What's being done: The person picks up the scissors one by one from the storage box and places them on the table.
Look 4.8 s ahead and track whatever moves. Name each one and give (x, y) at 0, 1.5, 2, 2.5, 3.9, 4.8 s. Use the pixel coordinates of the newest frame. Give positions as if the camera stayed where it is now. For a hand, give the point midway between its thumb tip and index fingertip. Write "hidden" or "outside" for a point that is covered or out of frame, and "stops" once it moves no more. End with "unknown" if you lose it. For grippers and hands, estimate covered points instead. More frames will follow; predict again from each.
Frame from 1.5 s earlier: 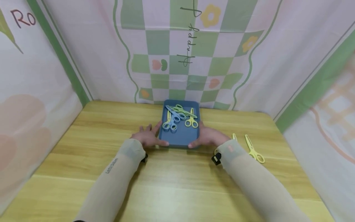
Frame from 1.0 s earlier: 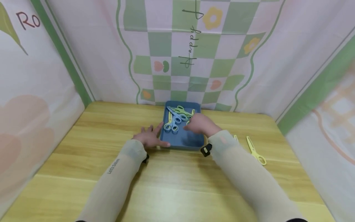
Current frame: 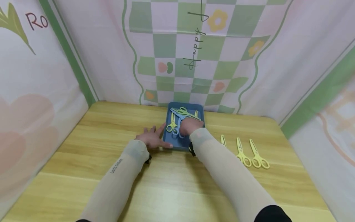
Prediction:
blue scissors: (178, 128) (198, 128) (213, 132) (212, 147) (209, 157) (209, 157)
right hand: (191, 131) (218, 131) (231, 139) (230, 151) (216, 138) (205, 133)

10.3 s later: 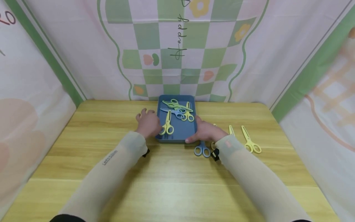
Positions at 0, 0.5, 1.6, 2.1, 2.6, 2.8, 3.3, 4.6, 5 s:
yellow scissors: (168, 125) (171, 146) (185, 163) stops
blue scissors: (175, 112) (175, 112) (175, 112) (175, 112) (175, 112) (175, 112) (174, 111) (174, 123) (173, 123)
left hand: (167, 129) (170, 150) (182, 168) (187, 169) (195, 150) (193, 131) (192, 120) (175, 120) (175, 119)

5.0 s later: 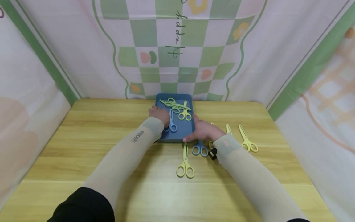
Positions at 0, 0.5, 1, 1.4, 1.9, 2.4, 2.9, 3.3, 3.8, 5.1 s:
blue scissors: (171, 122) (170, 123) (169, 123) (169, 125) (171, 136) (166, 159) (166, 161) stops
left hand: (173, 118) (172, 121) (170, 122) (169, 126) (169, 140) (164, 162) (164, 164) (167, 164) (171, 156) (191, 122)

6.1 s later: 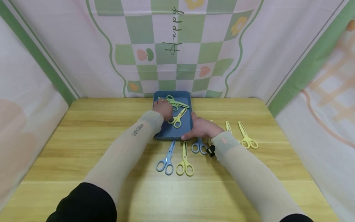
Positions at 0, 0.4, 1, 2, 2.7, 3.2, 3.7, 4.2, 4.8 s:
yellow scissors: (178, 118) (178, 119) (175, 119) (166, 123) (157, 141) (149, 158) (150, 157) stops
left hand: (177, 116) (178, 118) (174, 117) (163, 128) (153, 145) (146, 160) (147, 159) (149, 158) (157, 133)

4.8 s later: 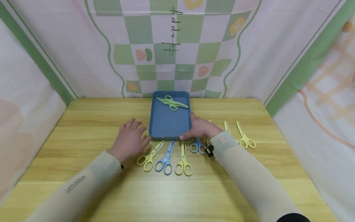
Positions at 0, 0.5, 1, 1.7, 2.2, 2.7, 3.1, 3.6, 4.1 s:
green scissors: (173, 102) (173, 102) (173, 102) (174, 104) (174, 117) (173, 117) (172, 119) (169, 117) (168, 118)
left hand: (156, 133) (169, 109) (174, 106) (176, 113) (176, 116) (173, 113) (172, 115) (169, 115) (165, 119)

